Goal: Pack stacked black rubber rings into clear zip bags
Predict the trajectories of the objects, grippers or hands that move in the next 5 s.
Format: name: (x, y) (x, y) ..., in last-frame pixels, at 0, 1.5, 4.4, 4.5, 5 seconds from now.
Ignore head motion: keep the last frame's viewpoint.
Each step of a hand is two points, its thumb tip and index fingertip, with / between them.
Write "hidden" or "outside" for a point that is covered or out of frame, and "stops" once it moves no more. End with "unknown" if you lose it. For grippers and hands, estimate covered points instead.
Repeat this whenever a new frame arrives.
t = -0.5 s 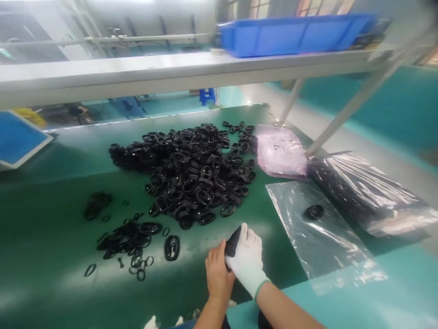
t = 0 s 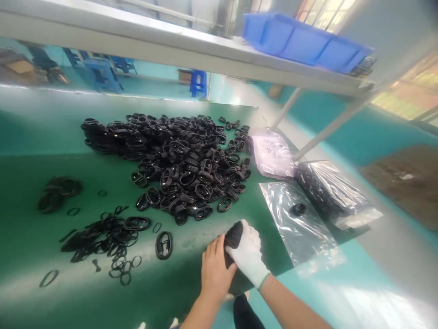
stack of black rubber rings: (233, 239) (379, 237) (295, 192) (296, 191) (298, 196)
clear zip bag: (300, 227) (297, 214) (313, 217) stops
left hand: (226, 261)/(221, 236) (324, 260)/(323, 250) (279, 208)/(280, 217) (281, 204)/(278, 200) (278, 213)/(281, 200)
right hand: (231, 244)/(244, 221) (390, 235)/(366, 225) (291, 209)/(289, 198) (294, 205)/(291, 199) (295, 207)/(295, 198)

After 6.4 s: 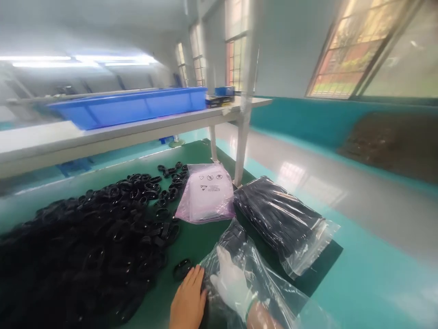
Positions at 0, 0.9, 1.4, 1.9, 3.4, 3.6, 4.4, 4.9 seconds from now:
stack of black rubber rings: (231, 242) (234, 247) (236, 240) (241, 235) (235, 234) (236, 231) (231, 243) (234, 238)
clear zip bag: (252, 285) (262, 286) (259, 286) (257, 282) (250, 267) (248, 263) (247, 275) (245, 272)
left hand: (199, 283)/(203, 266) (216, 272)/(215, 268) (214, 243)/(216, 241) (237, 221)/(239, 220) (234, 218)/(239, 217) (226, 220)/(231, 217) (205, 266)/(214, 256) (202, 272)/(211, 255)
right hand: (218, 278)/(218, 246) (245, 267)/(243, 255) (247, 244)/(252, 234) (244, 236)/(252, 235) (245, 239)/(243, 233) (245, 237)/(249, 229) (231, 277)/(220, 268) (223, 272)/(221, 247)

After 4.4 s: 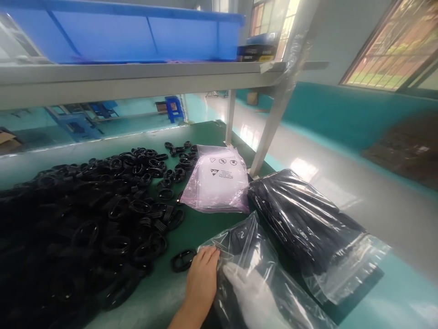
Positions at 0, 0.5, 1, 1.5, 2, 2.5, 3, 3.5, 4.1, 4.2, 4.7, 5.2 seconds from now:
stack of black rubber rings: (241, 239) (245, 235) (244, 234) (245, 229) (248, 232) (245, 233) (247, 228) (254, 229) (254, 224) (252, 224) (247, 230) (247, 230)
clear zip bag: (259, 281) (256, 276) (257, 277) (260, 274) (264, 275) (257, 275) (257, 272) (262, 275) (265, 276) (265, 275) (258, 274) (259, 275)
left hand: (210, 262)/(220, 252) (204, 266)/(216, 248) (208, 267)/(218, 252) (226, 231)/(231, 227) (227, 232)/(237, 223) (210, 253)/(222, 243) (206, 255)/(220, 243) (253, 208)/(253, 205) (260, 208)/(255, 207) (247, 207)/(246, 203) (203, 266)/(217, 250) (204, 266)/(216, 249)
right hand: (238, 279)/(227, 266) (229, 271)/(229, 242) (235, 270)/(226, 241) (240, 264)/(242, 240) (240, 264)/(240, 239) (230, 265)/(222, 244) (232, 261)/(231, 237) (263, 250)/(270, 236) (256, 249)/(265, 227) (258, 251)/(268, 231) (222, 259)/(224, 239) (234, 265)/(229, 241)

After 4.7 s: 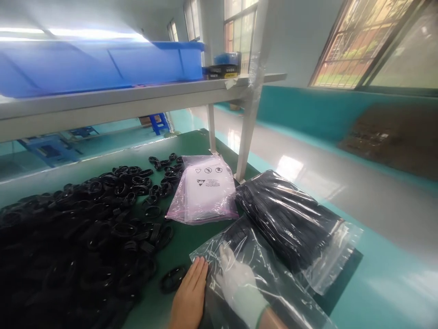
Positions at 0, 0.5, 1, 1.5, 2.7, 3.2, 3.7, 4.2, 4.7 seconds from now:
clear zip bag: (253, 281) (254, 283) (265, 319) stops
bundle of black rubber rings: (174, 279) (174, 279) (174, 279) (174, 279) outside outside outside outside outside
left hand: (198, 284)/(209, 264) (198, 284)/(209, 264) (170, 294)/(171, 268) outside/(138, 314) outside outside outside outside outside
right hand: (216, 273)/(217, 251) (228, 278)/(222, 252) outside/(259, 324) unknown

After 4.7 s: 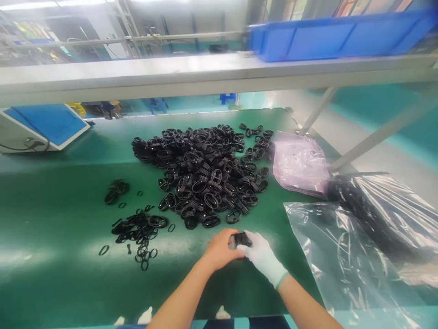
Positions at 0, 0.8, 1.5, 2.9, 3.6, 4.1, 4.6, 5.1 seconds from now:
bundle of black rubber rings: (233, 217) (226, 250) (230, 253) hidden hidden hidden hidden hidden
bundle of black rubber rings: hidden (211, 226) (211, 226) (210, 224) (227, 251) hidden hidden hidden
bundle of black rubber rings: hidden (192, 221) (192, 221) (192, 221) (192, 221) (192, 221) (200, 234) (209, 252)
left hand: (241, 249)/(238, 228) (223, 260)/(228, 241) (230, 266)/(230, 240) (211, 236)/(207, 227) (227, 268)/(227, 236) (230, 270)/(227, 237) (192, 242)/(200, 237) (207, 270)/(214, 239)
right hand: (243, 247)/(243, 235) (241, 246)/(242, 238) (242, 246)/(243, 236) (239, 250)/(242, 243) (239, 250)/(243, 237) (233, 252)/(244, 238) stops

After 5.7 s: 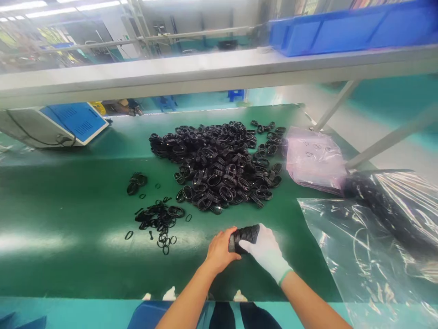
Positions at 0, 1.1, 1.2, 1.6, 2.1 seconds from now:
clear zip bag: (363, 256) (363, 256) (363, 256) (363, 256) (358, 242)
bundle of black rubber rings: (245, 239) (240, 233) (240, 230) (295, 255) outside
left hand: (239, 259)/(236, 229) (230, 245)/(233, 226) (232, 243)/(233, 224) (265, 245)/(258, 228) (376, 304)/(379, 302)
right hand: (245, 243)/(258, 228) (236, 240)/(259, 223) (237, 239)/(258, 222) (289, 264)/(306, 247) outside

